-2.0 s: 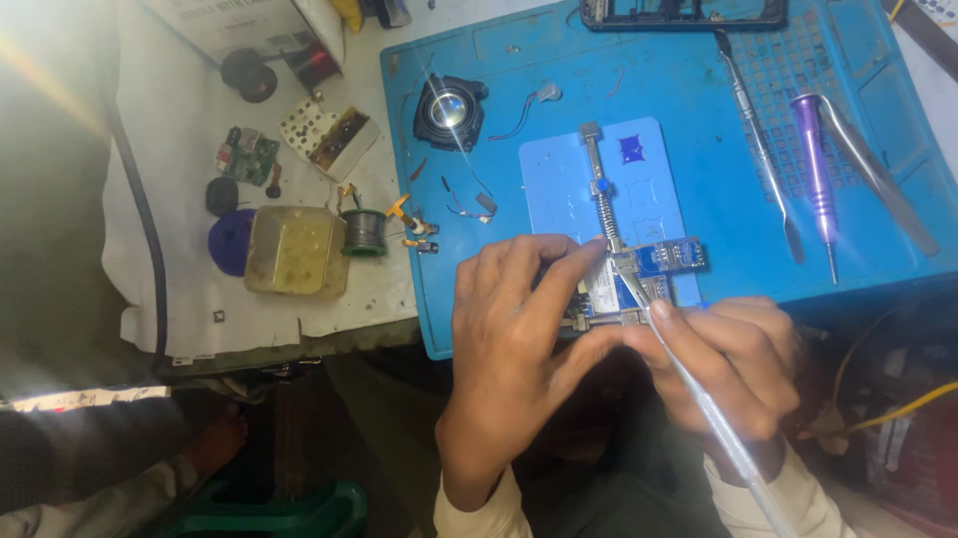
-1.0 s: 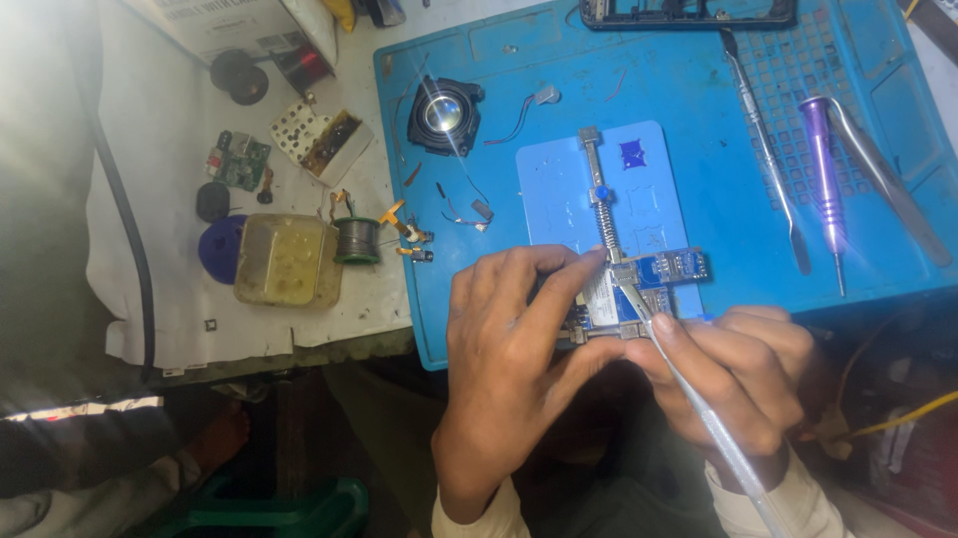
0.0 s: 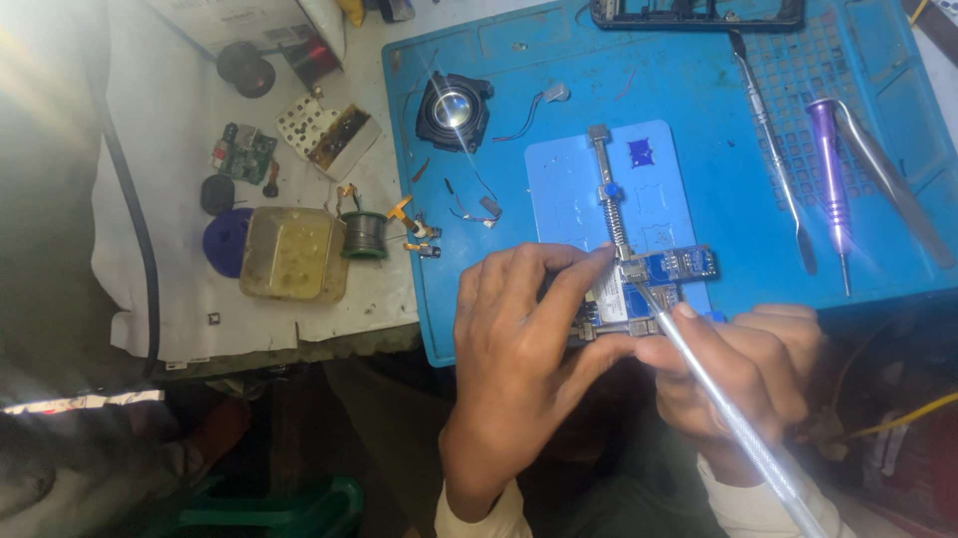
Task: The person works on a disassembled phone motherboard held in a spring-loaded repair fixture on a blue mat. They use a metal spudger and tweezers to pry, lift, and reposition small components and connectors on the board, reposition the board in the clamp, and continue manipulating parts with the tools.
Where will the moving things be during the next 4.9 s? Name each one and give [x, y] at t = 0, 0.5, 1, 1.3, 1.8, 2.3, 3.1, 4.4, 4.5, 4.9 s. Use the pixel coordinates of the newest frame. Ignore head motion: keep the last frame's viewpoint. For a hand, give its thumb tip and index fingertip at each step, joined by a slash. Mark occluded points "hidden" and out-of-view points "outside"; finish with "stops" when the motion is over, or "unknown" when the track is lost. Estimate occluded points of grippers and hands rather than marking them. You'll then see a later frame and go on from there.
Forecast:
silver scalpel-style pry tool: [729, 412] [705, 413] [736, 413] [732, 413] [723, 415] [772, 418] [848, 415] [821, 414] [826, 409] [773, 276]
left hand: [630, 340]/[604, 252] [622, 341]/[601, 253] [634, 340]/[602, 251] [632, 342]/[601, 253] [636, 345]/[601, 257] [642, 344]/[600, 256] [648, 283]/[629, 273] [590, 242]/[609, 220] [581, 244]/[597, 217] [617, 275]/[599, 234]
right hand: [648, 332]/[662, 323] [628, 333]/[648, 320] [643, 327]/[667, 311] [645, 319]/[666, 313] [643, 335]/[671, 316] [657, 330]/[687, 312] [761, 333]/[777, 307] [748, 322]/[767, 307] [768, 327]/[791, 308] [709, 235]/[711, 209]

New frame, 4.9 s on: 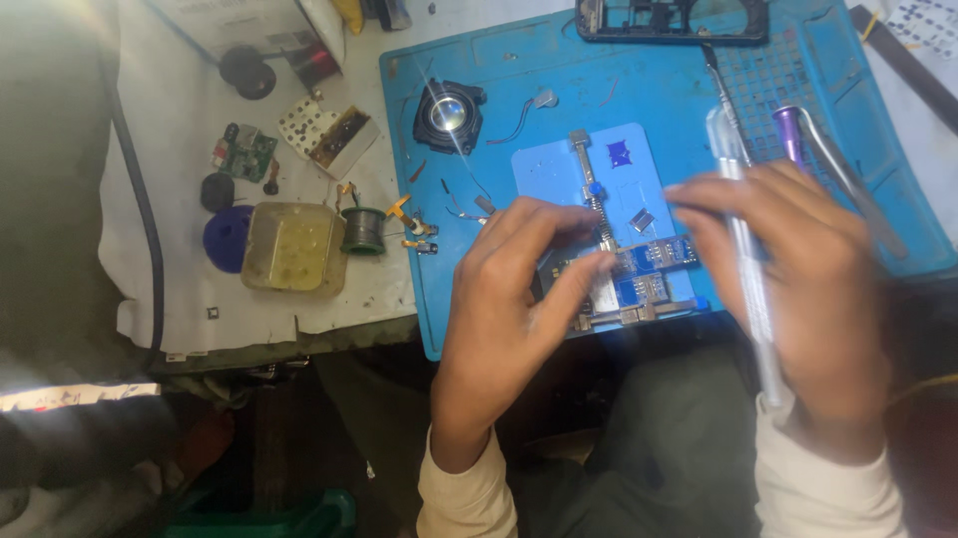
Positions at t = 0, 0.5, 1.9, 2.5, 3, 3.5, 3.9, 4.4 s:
silver scalpel-style pry tool: [745, 262] [716, 239] [743, 343] [749, 348] [758, 326] stops
blue phone motherboard in spring clamp fixture: [623, 278] [621, 279] [576, 288] stops
left hand: [605, 263]/[587, 225] [599, 341]/[586, 233] [553, 338]/[544, 249] [555, 335]/[549, 258] stops
right hand: [687, 226]/[689, 201] [650, 237]/[648, 207] [639, 308]/[652, 275] [630, 303]/[644, 283] [641, 293]/[649, 282] [640, 292]/[651, 286] [641, 292]/[649, 280] [640, 298]/[644, 288]

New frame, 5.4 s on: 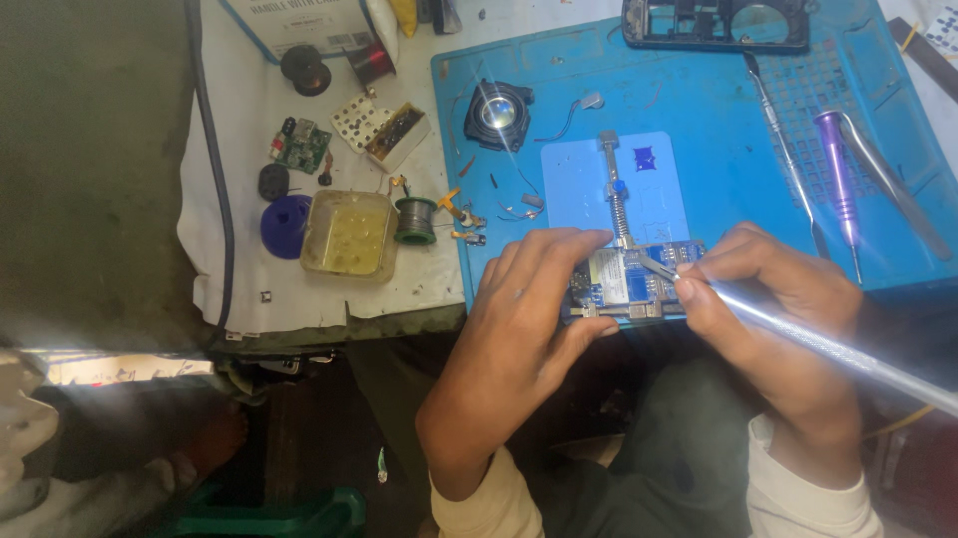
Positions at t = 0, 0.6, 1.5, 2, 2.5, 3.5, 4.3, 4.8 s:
silver scalpel-style pry tool: [801, 336] [827, 240] [851, 353] [847, 349] [865, 341] [809, 332] [809, 323] [797, 315]
blue phone motherboard in spring clamp fixture: [629, 278] [627, 277] [641, 272] [651, 263] stops
small light blue silicone pad: [614, 227] [614, 227] [621, 221] stops
left hand: [610, 324]/[603, 233] [608, 324]/[601, 233] [659, 329]/[617, 224] [672, 322]/[627, 223] [644, 324]/[613, 234] [635, 319]/[605, 235] stops
right hand: [686, 284]/[693, 281] [733, 264]/[722, 256] [778, 320]/[779, 304] [783, 324]/[789, 306] [807, 325]/[798, 317] [807, 280]/[800, 260] [757, 323]/[759, 299] [773, 316]/[757, 286]

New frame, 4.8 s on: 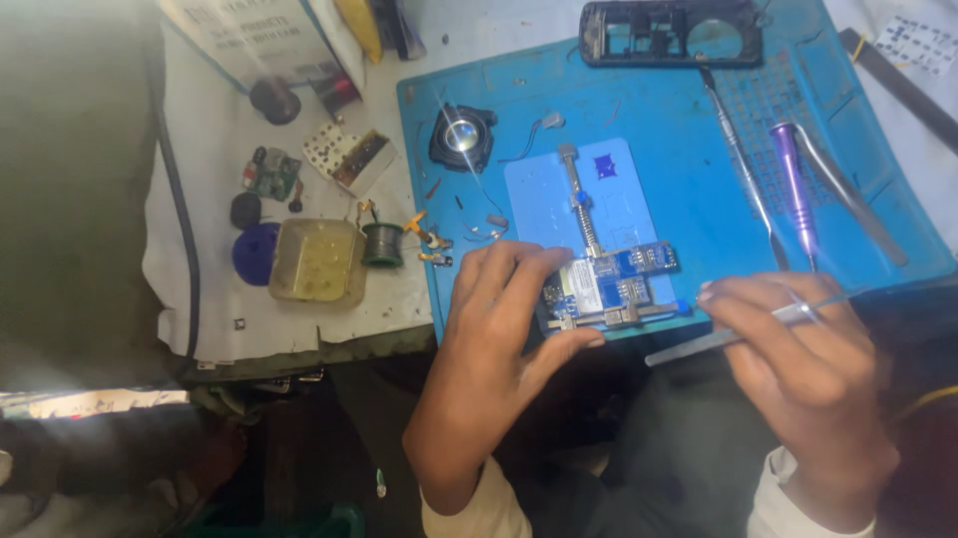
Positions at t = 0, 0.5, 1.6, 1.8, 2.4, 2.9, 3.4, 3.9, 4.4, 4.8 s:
silver scalpel-style pry tool: [756, 326] [763, 348] [764, 330] [763, 331] [763, 329] [765, 328] [776, 328] [783, 394] [720, 430] [704, 423]
small metal shield cover: hidden hidden [719, 294] [719, 293] [717, 293] [719, 293] [727, 286] [686, 329] [640, 378] [535, 336]
left hand: [593, 337]/[563, 255] [594, 338]/[564, 254] [585, 294]/[583, 277] [581, 308]/[586, 284] [576, 300]/[570, 291] [581, 320]/[573, 299] [580, 319]/[573, 303] [610, 356]/[581, 341] [600, 422]/[628, 389] [578, 404]/[572, 386]
right hand: [735, 326]/[716, 299] [735, 357]/[719, 318] [736, 316]/[740, 295] [733, 315]/[740, 293] [733, 314]/[741, 292] [733, 312]/[742, 289] [746, 313]/[758, 292] [712, 369]/[743, 353] [676, 438]/[669, 394] [656, 432]/[659, 395]

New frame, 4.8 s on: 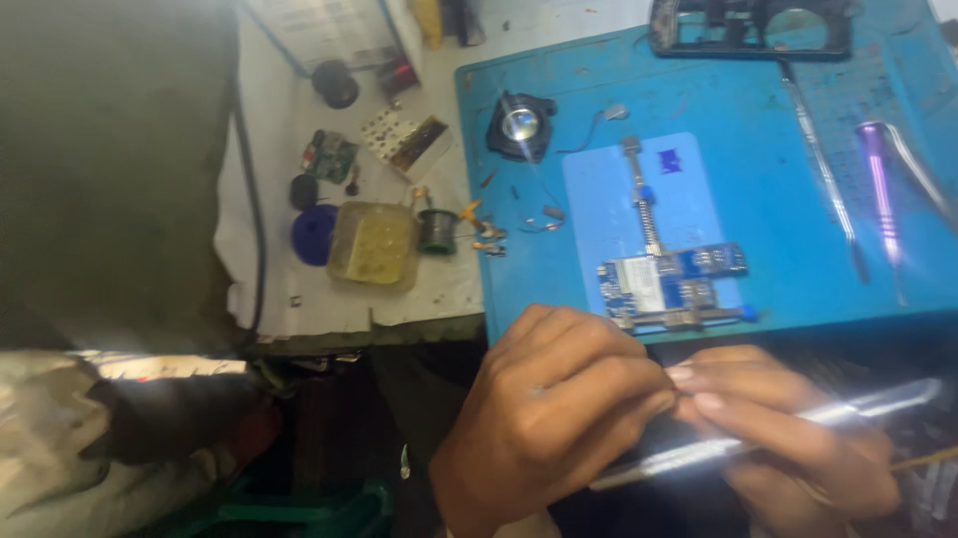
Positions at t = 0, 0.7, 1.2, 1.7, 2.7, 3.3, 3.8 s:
silver scalpel-style pry tool: [771, 433] [794, 425] [866, 434] [898, 399] [857, 303] [857, 388] [860, 364]
small metal shield cover: [593, 333] [461, 274] stops
left hand: [641, 404]/[638, 385] [442, 295]/[425, 281] [446, 287]/[432, 265] [685, 330]/[649, 235] [695, 328]/[680, 241] stops
right hand: [714, 439]/[723, 402] [758, 378]/[763, 353] [800, 353]/[760, 348] [808, 333]/[812, 320] [789, 317]/[781, 299] [757, 349]/[768, 329] [762, 348]/[760, 321]

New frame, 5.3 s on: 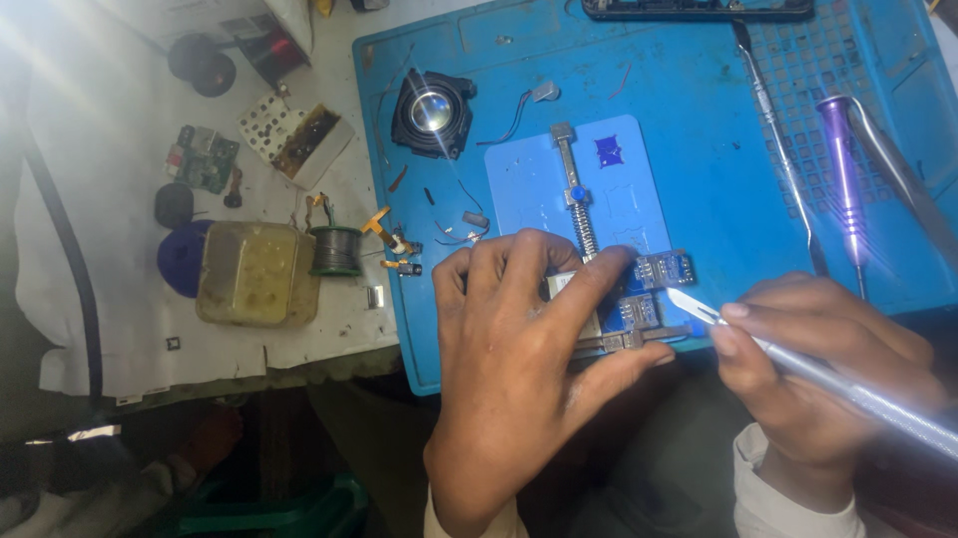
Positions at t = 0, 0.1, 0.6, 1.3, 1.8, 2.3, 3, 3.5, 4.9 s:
silver scalpel-style pry tool: [826, 380] [826, 379] [782, 413] [770, 418] [762, 421] [787, 436] [828, 417] [778, 418] outside
blue phone motherboard in spring clamp fixture: [609, 296] [609, 296] [609, 296] [609, 296] [609, 298] [607, 300] [606, 299] [607, 299] [615, 329]
left hand: [668, 360]/[618, 251] [666, 362]/[619, 252] [661, 358]/[621, 251] [659, 359]/[622, 253] [656, 361]/[622, 251] [661, 369]/[620, 253] [659, 364]/[618, 255] [662, 365]/[617, 254] [807, 499]/[808, 482]
right hand: [715, 323]/[739, 306] [714, 323]/[738, 306] [672, 342]/[716, 326] [673, 335]/[707, 329] [666, 353]/[711, 343] [712, 357]/[740, 335] [709, 348]/[737, 319] [688, 346]/[718, 335] [869, 479]/[872, 450]

